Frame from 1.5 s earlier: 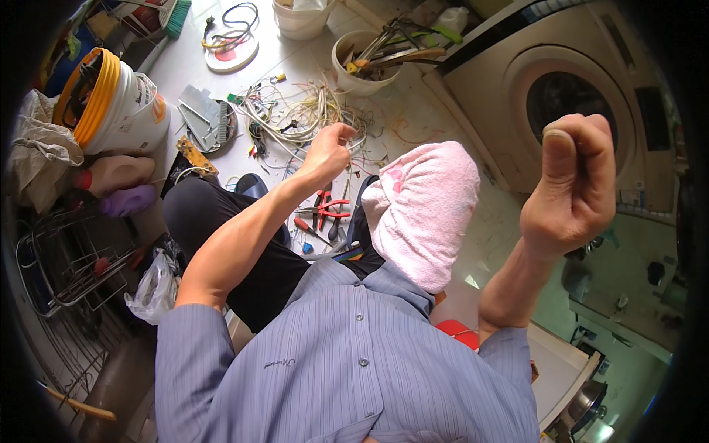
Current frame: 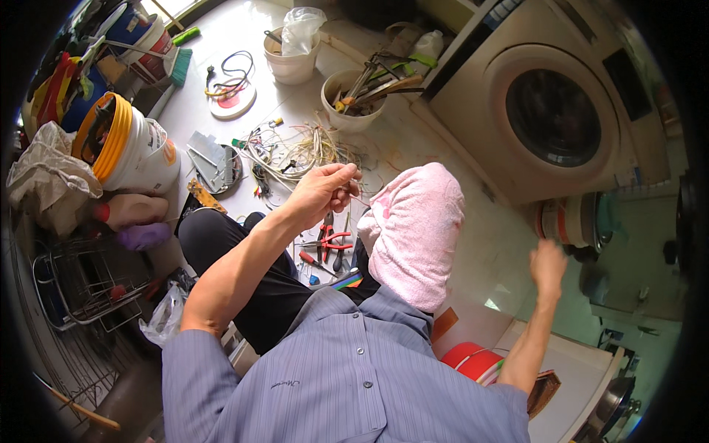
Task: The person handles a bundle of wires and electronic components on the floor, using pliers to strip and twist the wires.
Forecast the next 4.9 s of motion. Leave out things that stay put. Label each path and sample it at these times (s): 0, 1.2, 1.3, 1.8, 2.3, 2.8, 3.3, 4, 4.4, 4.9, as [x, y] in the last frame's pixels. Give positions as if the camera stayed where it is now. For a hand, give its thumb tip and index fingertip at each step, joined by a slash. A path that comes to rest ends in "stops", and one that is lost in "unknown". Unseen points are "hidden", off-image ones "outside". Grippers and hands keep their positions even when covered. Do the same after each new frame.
small copper-wound transformer coil: [339, 200] [363, 169] [363, 168] [363, 170] [366, 178] [360, 179] [362, 180] [357, 170] [358, 168] [371, 157]
left hand: [350, 165]/[358, 178] [351, 169]/[366, 165] [351, 171]/[364, 166] [352, 170]/[364, 164] [357, 180]/[364, 173] [355, 182]/[360, 178] [356, 183]/[361, 177] [344, 171]/[353, 164] [344, 170]/[355, 161] [352, 182]/[356, 167]
right hand: [533, 255]/[539, 249] [378, 169]/[377, 168] [379, 168]/[377, 167] [376, 168]/[376, 170] [378, 169]/[379, 174] [370, 180]/[370, 182] [382, 170]/[383, 172] [375, 176]/[376, 175] [378, 164]/[377, 166] [380, 165]/[381, 162]

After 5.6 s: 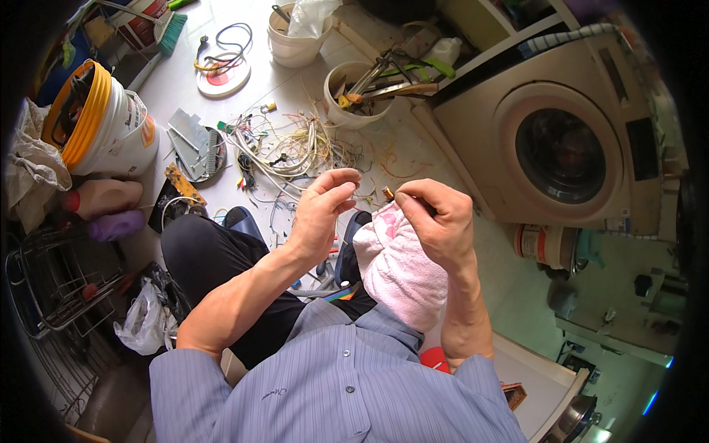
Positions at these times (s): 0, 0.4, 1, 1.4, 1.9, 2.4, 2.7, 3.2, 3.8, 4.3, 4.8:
small copper-wound transformer coil: [388, 194] [374, 206] [358, 201] [335, 204] hidden hidden hidden hidden [333, 215] [350, 237] [349, 225]
left hand: [348, 185]/[356, 175] [347, 180]/[354, 177] [337, 169]/[344, 170] [325, 160]/[333, 161] [320, 155]/[328, 154] [322, 155]/[331, 157] [323, 155]/[330, 157] [322, 153]/[330, 156] [318, 149]/[326, 152] [318, 176]/[320, 170] [354, 219]/[351, 201]
right hand: [404, 199]/[404, 198] [403, 196]/[404, 194] [409, 193]/[411, 193] [413, 194]/[414, 194] [419, 193]/[420, 193] [425, 193]/[425, 191] [426, 191]/[426, 189] [436, 188]/[435, 186] [493, 194]/[497, 187] [608, 204]/[607, 189] unknown

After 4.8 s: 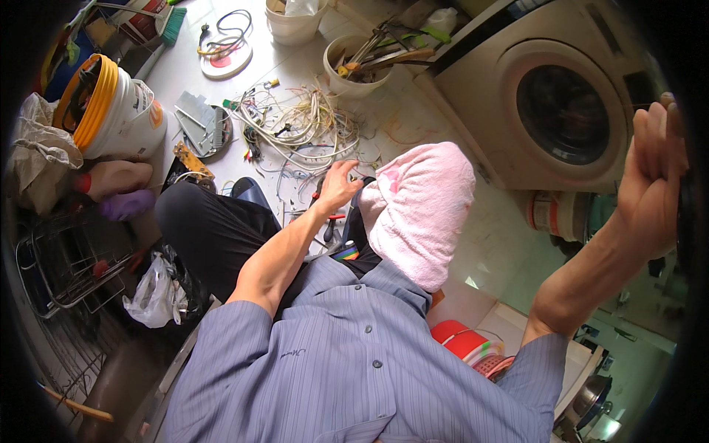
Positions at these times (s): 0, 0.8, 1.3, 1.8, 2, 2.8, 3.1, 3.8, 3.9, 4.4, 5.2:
small copper-wound transformer coil: [341, 165] [346, 169] [351, 170] [356, 171] [350, 179] [371, 172] [376, 178] [371, 171] [373, 176] [368, 162] [368, 166]
left hand: [358, 181]/[355, 165] [356, 154]/[351, 160] [361, 167]/[362, 161] [362, 166]/[357, 171] [362, 173]/[359, 175] [372, 177]/[388, 170] [378, 184]/[393, 169] [373, 183]/[368, 174] [375, 184]/[370, 177] [368, 169]/[369, 160] [370, 173]/[370, 163]

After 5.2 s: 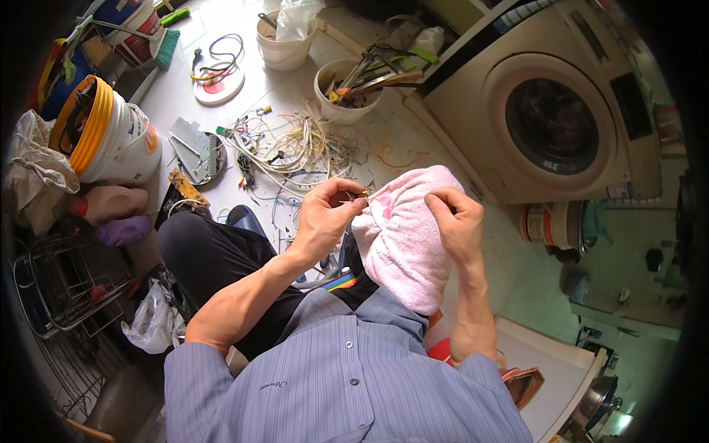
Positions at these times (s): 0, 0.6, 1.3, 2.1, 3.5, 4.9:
right hand: [430, 199]/[429, 198] [473, 208]/[472, 190] [382, 199]/[381, 196] [389, 198]/[388, 200] [443, 203]/[441, 204] [393, 190]/[394, 192]

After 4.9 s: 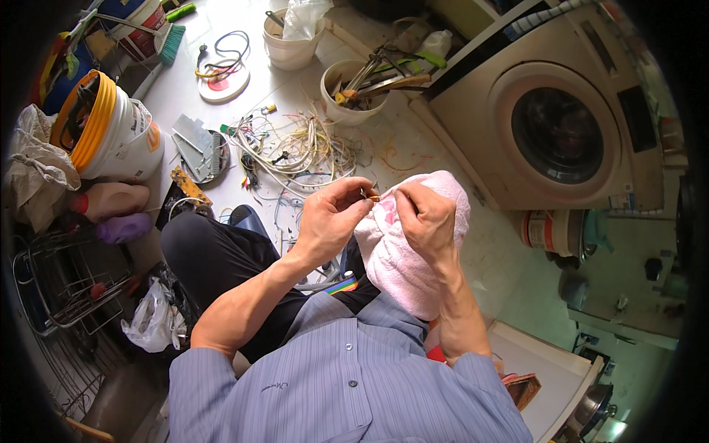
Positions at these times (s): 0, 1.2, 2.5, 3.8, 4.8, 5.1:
left hand: [368, 204]/[371, 187] [373, 205]/[375, 193] [373, 208]/[372, 197] [368, 207]/[369, 194] [373, 216]/[374, 204] [374, 215]/[374, 198]
right hand: [400, 198]/[401, 199] [446, 232]/[445, 229] [397, 213]/[397, 213] [422, 204]/[422, 189] [391, 204]/[387, 206] [387, 205]/[381, 198]

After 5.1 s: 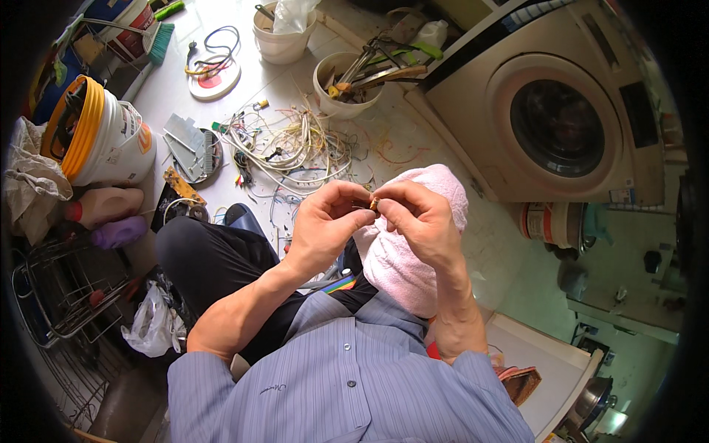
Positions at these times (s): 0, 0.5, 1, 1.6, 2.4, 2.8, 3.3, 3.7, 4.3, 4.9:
left hand: [371, 215]/[370, 197] [364, 216]/[365, 198] [370, 222]/[369, 199] [362, 201]/[372, 195] [356, 201]/[369, 202] [356, 202]/[369, 199] [367, 211]/[374, 205] [367, 218]/[373, 210] stops
right hand: [383, 205]/[377, 198] [384, 209]/[378, 206] [383, 208]/[384, 207] [382, 208]/[379, 198] [381, 207]/[377, 218] [380, 206]/[376, 217] [381, 214]/[380, 219] [399, 205]/[395, 212] [410, 189]/[410, 178] [397, 214]/[395, 208]

